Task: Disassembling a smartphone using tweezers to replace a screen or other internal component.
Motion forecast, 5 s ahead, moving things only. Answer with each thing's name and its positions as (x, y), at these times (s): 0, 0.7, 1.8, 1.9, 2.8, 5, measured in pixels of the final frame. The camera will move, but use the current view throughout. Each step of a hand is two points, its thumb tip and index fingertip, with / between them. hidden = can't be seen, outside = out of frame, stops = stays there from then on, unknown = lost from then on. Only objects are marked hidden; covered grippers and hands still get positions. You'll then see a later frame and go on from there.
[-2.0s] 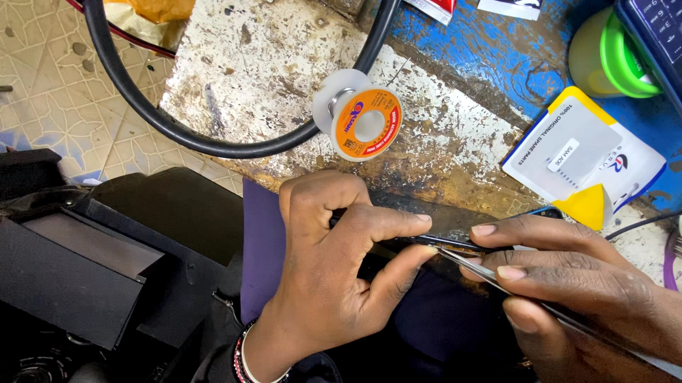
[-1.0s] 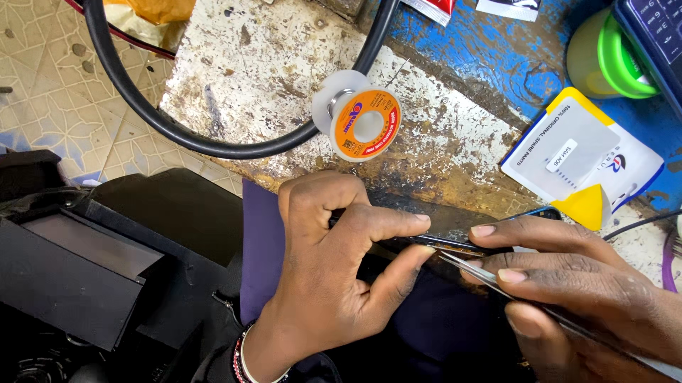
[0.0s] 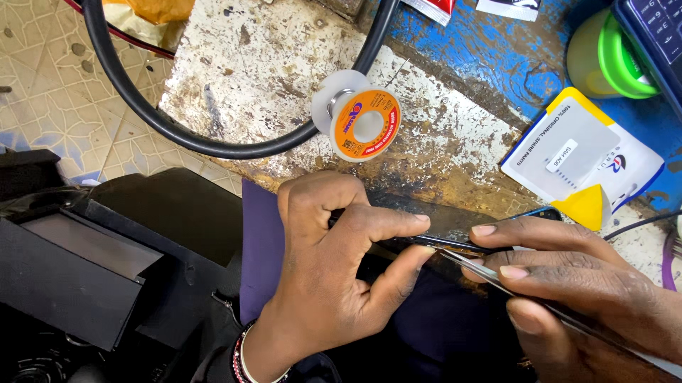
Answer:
black smartphone: (443, 231) (444, 231) (444, 231) (443, 230) (457, 253) (460, 255)
metal tweezers: (559, 313) (559, 314) (591, 326) (616, 350) (612, 260) hidden
left hand: (426, 248)/(420, 222) (427, 248)/(420, 221) (426, 253)/(420, 220) (426, 259)/(419, 216) (435, 257)/(418, 219) (441, 254)/(411, 232)
right hand: (525, 302)/(505, 274) (527, 305)/(506, 273) (619, 337)/(572, 299) (630, 354)/(621, 343) (605, 295)/(634, 257) outside

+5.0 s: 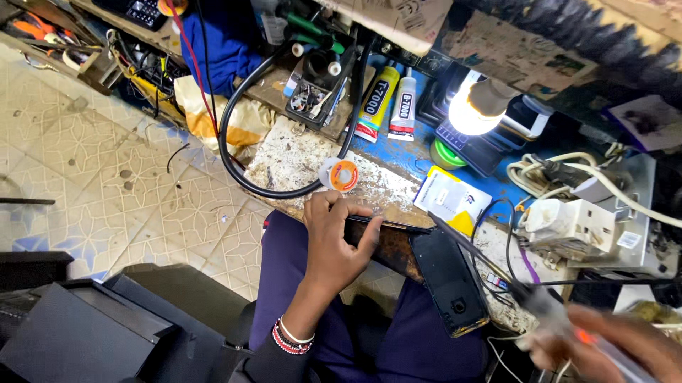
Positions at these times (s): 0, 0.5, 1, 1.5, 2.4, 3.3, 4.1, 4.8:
soldering iron with translucent handle: (538, 301) (437, 170) (430, 164) (429, 164) (425, 172) (530, 308) (491, 279) (482, 272)
right hand: (549, 309)/(541, 285) (460, 163)/(451, 167) (449, 159)/(447, 165) (448, 158)/(445, 163) (442, 178)/(444, 172) (551, 299)/(522, 342) (529, 281)/(485, 314) (514, 268)/(480, 306)

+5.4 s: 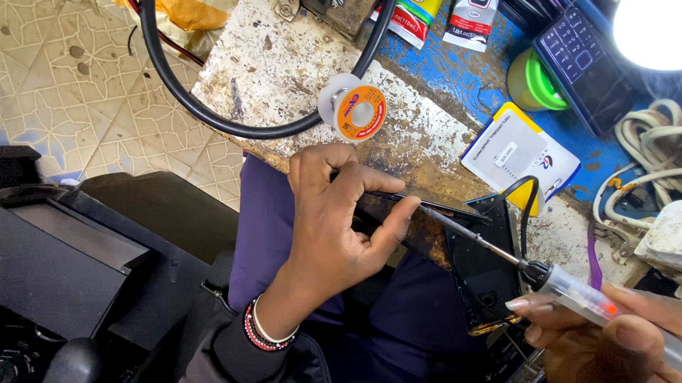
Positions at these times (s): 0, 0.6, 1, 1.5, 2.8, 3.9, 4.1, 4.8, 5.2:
soldering iron with translucent handle: (548, 279) (560, 289) (569, 291) (555, 310) (544, 296) (543, 293) stops
right hand: (617, 300)/(523, 316) (628, 332)/(546, 324) (590, 341)/(539, 326) (581, 373)/(551, 315) (566, 333)/(587, 326) (556, 340)/(579, 317) (561, 344)/(578, 314) stops

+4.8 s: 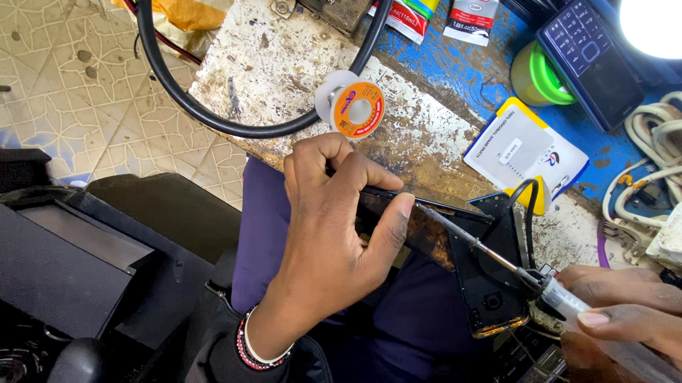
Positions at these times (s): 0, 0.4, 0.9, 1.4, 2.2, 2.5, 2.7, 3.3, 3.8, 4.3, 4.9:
black smartphone: (421, 199) (420, 198) (421, 198) (421, 198) (425, 195) (433, 195) (436, 196) (433, 196) (434, 195) (432, 197) (418, 193)
soldering iron with translucent handle: (550, 290) (549, 289) (550, 290) (596, 312) (495, 188) (497, 184) (498, 183) (497, 180) (496, 179) (496, 183) (497, 185)
left hand: (407, 202)/(394, 183) (407, 202)/(393, 183) (407, 202)/(393, 185) (406, 202)/(393, 183) (411, 199)/(409, 190) (415, 197)/(418, 191) (422, 194)/(422, 189) (407, 175)/(377, 197) (411, 178)/(378, 192) (414, 179)/(372, 194) (411, 200)/(405, 176)
right hand: (565, 347)/(588, 313) (565, 348)/(585, 311) (568, 343)/(582, 310) (623, 337)/(621, 374) (460, 227)/(459, 225) (467, 224)/(459, 222) (468, 224)/(461, 220) (463, 218)/(459, 218) (460, 221)/(458, 218) (465, 222)/(460, 219) (461, 227)/(457, 221)

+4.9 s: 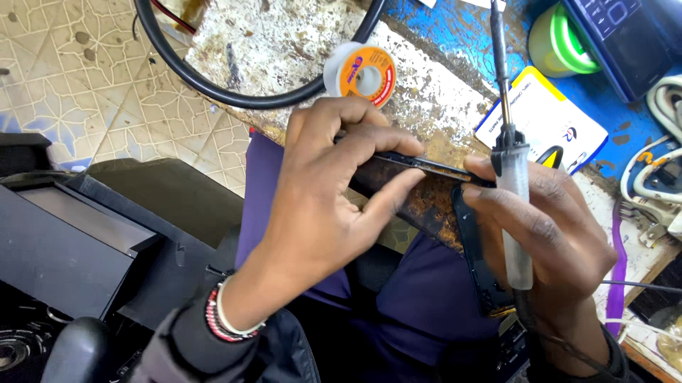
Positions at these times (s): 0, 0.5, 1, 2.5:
soldering iron with translucent handle: (511, 157) (503, 204) (473, 206) (462, 204)
right hand: (471, 203)/(468, 196) (469, 249)/(447, 234) (436, 230)/(436, 235) (429, 225)/(433, 235)

